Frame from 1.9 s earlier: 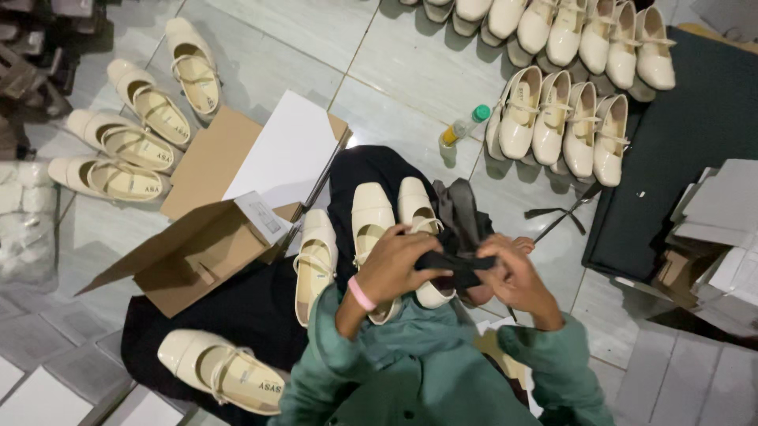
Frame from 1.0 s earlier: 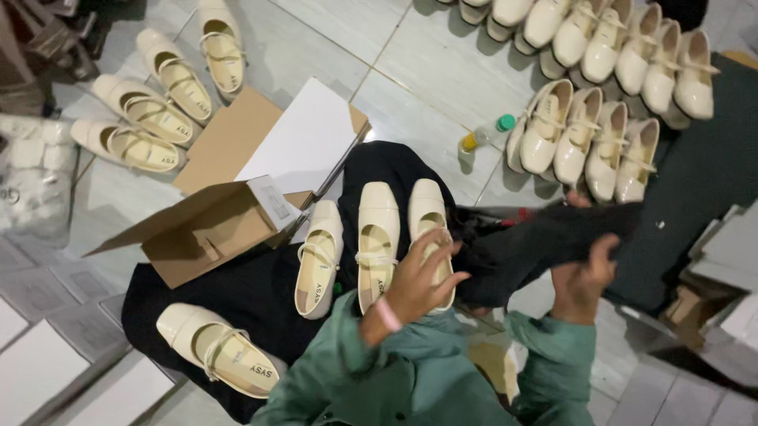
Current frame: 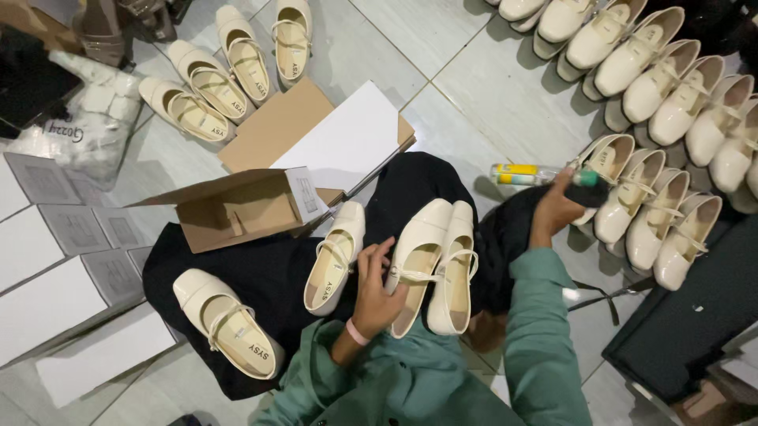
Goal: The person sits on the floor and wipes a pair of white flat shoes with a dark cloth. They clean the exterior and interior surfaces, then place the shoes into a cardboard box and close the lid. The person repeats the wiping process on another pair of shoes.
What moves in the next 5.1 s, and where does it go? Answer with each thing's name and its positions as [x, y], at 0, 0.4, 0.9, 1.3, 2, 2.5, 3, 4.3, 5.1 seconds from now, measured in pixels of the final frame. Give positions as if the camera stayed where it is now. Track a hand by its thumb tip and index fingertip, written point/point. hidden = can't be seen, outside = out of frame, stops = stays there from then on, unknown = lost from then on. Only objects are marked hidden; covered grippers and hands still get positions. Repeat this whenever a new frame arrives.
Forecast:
dark cloth: [512, 231] [514, 231] [513, 234] [506, 246] [489, 240] [504, 242] [499, 242] [501, 240] [514, 237]
small clear bottle with green cap: [542, 176] [583, 176] [544, 171] [514, 174] stops
cream flat shoe with strap: [417, 263] [413, 258] [413, 243] [420, 249] [421, 246] [418, 246] [416, 243] [422, 242] [405, 239]
left hand: [401, 282]/[392, 241] [388, 275]/[389, 239] [397, 275]/[382, 264] [455, 300]/[440, 251] [464, 301]/[439, 257] [465, 299]/[440, 255] [467, 302]/[439, 257] [463, 300]/[438, 248] [422, 279]/[419, 237]
right hand: [566, 167]/[577, 173] [557, 194]/[594, 183] [561, 167]/[577, 182] [533, 197]/[544, 190] [466, 249]/[481, 238] [452, 252]/[468, 247] [435, 256]/[449, 252] [458, 255]/[468, 245] [543, 302]/[549, 292]

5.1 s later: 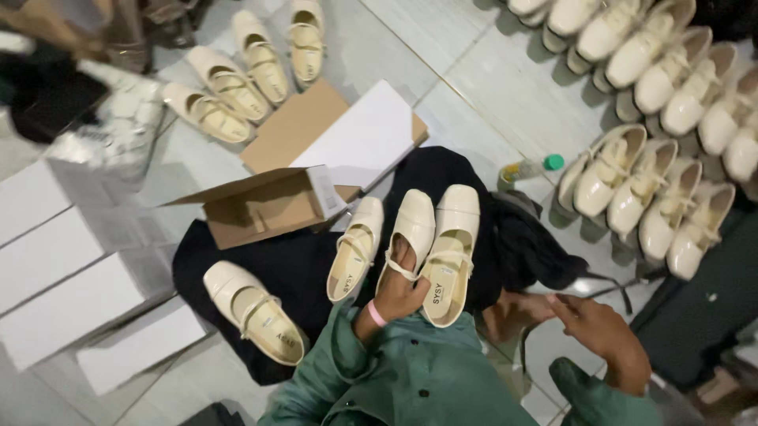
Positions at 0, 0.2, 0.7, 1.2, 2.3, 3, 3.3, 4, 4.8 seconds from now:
cream flat shoe with strap: [407, 237] [385, 227] [300, 252] [276, 284] [360, 313] [338, 327] [331, 329] [302, 317] [292, 317]
cream flat shoe with strap: [450, 254] [417, 281] [312, 320] outside [235, 350] [224, 367] [218, 374] [107, 415] outside
left hand: [425, 277]/[422, 235] [406, 273]/[396, 229] [335, 297]/[309, 248] [333, 331]/[293, 281] [342, 358]/[363, 292] [314, 388]/[268, 292] [303, 378]/[280, 308] [262, 362]/[210, 319] [256, 371]/[143, 326]
right hand: [546, 301]/[552, 291] [509, 252]/[478, 227] [416, 258]/[385, 232] [431, 326]/[413, 262] [344, 282]/[318, 259] [350, 303]/[316, 276] [362, 313]/[318, 276] [384, 258]/[340, 229] [381, 269]/[347, 190]

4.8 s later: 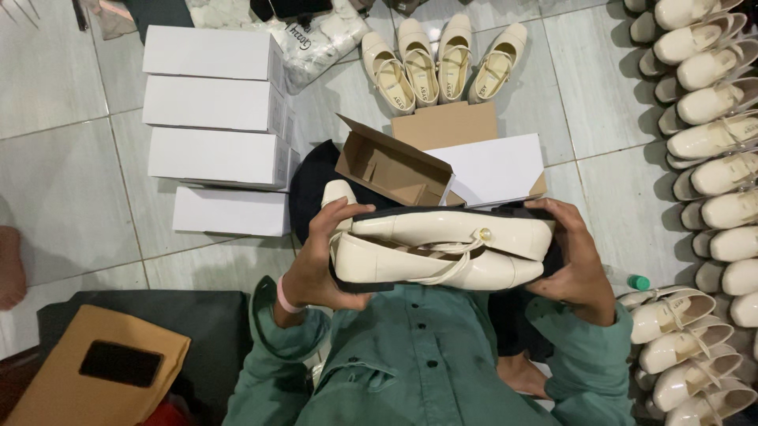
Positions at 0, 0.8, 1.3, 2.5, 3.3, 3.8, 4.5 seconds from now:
cream flat shoe with strap: [432, 267] [432, 267] [430, 268] [436, 312] [412, 290] [408, 269] [408, 279]
cream flat shoe with strap: [448, 232] [449, 232] [448, 235] [459, 278] [418, 309] [425, 288] [423, 300]
left hand: [369, 290]/[344, 202] [367, 282]/[339, 197] [365, 280]/[345, 205] [357, 317]/[362, 233] [351, 252]/[372, 276] [374, 313]/[362, 238] [367, 316]/[354, 263]
right hand: [508, 278]/[544, 203] [506, 277]/[545, 215] [507, 271]/[540, 221] [532, 342]/[558, 251] [471, 308]/[461, 262] [456, 304]/[452, 260] [464, 320]/[468, 256]

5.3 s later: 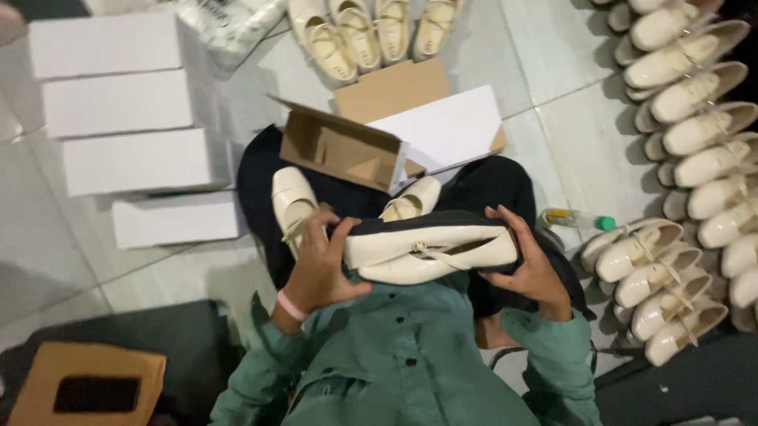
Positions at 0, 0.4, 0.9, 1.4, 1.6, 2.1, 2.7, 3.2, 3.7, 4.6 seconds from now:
dark cloth: [566, 278] [566, 278] [566, 278] [573, 289] [565, 301] [576, 295] [576, 334] [571, 308] [608, 301] [571, 258]
cream flat shoe with strap: [426, 243] [487, 231] [499, 214] [493, 219] [501, 230] [503, 227] [507, 229] [506, 229] [497, 225] [504, 221]
cream flat shoe with strap: [436, 264] [490, 252] [512, 244] [501, 250] [501, 257] [506, 257] [510, 260] [508, 262] [498, 254] [506, 252]
left hand: [366, 283]/[353, 223] [445, 269]/[446, 213] [469, 262]/[467, 209] [450, 267]/[461, 208] [442, 262]/[469, 213] [452, 266]/[472, 210] [465, 264]/[475, 212] [474, 290]/[469, 217] [457, 273]/[465, 209] [460, 271]/[470, 207]
right hand: [483, 275]/[498, 205] [523, 275]/[554, 231] [518, 297]/[532, 283] [550, 307]/[561, 310] [559, 301]/[564, 299] [560, 299]/[572, 299] [587, 394]/[574, 390] [545, 376]/[537, 371] [649, 363]/[631, 321] [577, 227]/[595, 231]

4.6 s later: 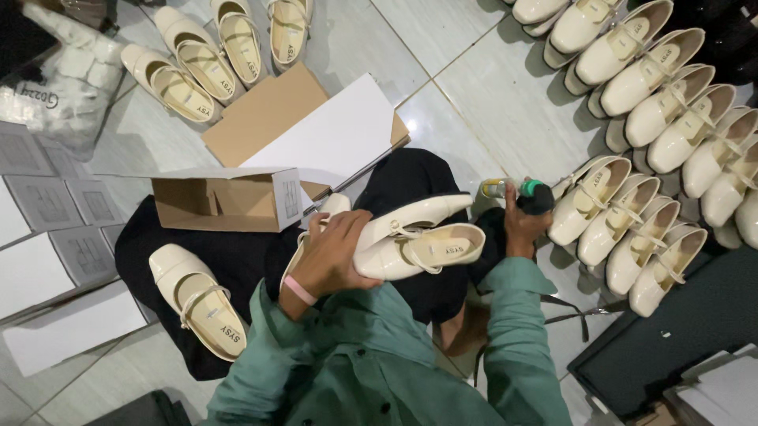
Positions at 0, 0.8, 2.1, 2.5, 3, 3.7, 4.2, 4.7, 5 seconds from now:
dark cloth: [495, 231] [498, 244] [484, 249] [483, 254] [484, 257] [489, 256] stops
small clear bottle with green cap: [507, 189] [536, 210] [497, 199] stops
cream flat shoe with strap: [409, 219] [388, 266] [385, 270] [389, 267] [394, 255] [385, 254] stops
cream flat shoe with strap: [419, 251] [401, 290] [391, 296] [396, 291] [405, 283] stops
left hand: [378, 285]/[368, 216] [365, 327]/[361, 267] [371, 334]/[363, 269] [371, 332]/[362, 267] [382, 323]/[360, 256] [363, 313]/[350, 253] stops
right hand: [507, 186]/[526, 184] [576, 214]/[593, 224] [435, 271]/[442, 263] [427, 278]/[435, 271] [420, 295]/[439, 267] [441, 285]/[469, 265] [453, 289]/[462, 274] [459, 282]/[456, 274] [460, 284]/[461, 273]

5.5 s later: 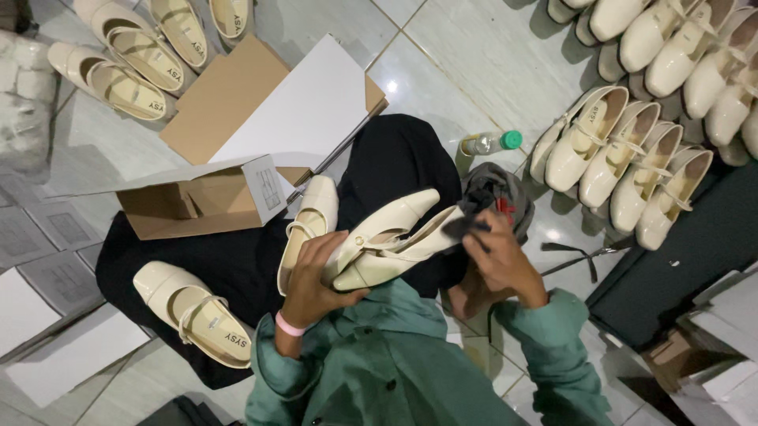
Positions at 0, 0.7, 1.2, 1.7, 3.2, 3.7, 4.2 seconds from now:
cream flat shoe with strap: [379, 227] [382, 225] [384, 227] [384, 226] [386, 226] [387, 222] [395, 235]
right hand: [467, 235]/[461, 227] [476, 225]/[471, 221] [464, 243]/[463, 230] [450, 269]/[462, 234] [446, 274]/[456, 243] [456, 240]/[463, 221] [454, 248]/[469, 230]

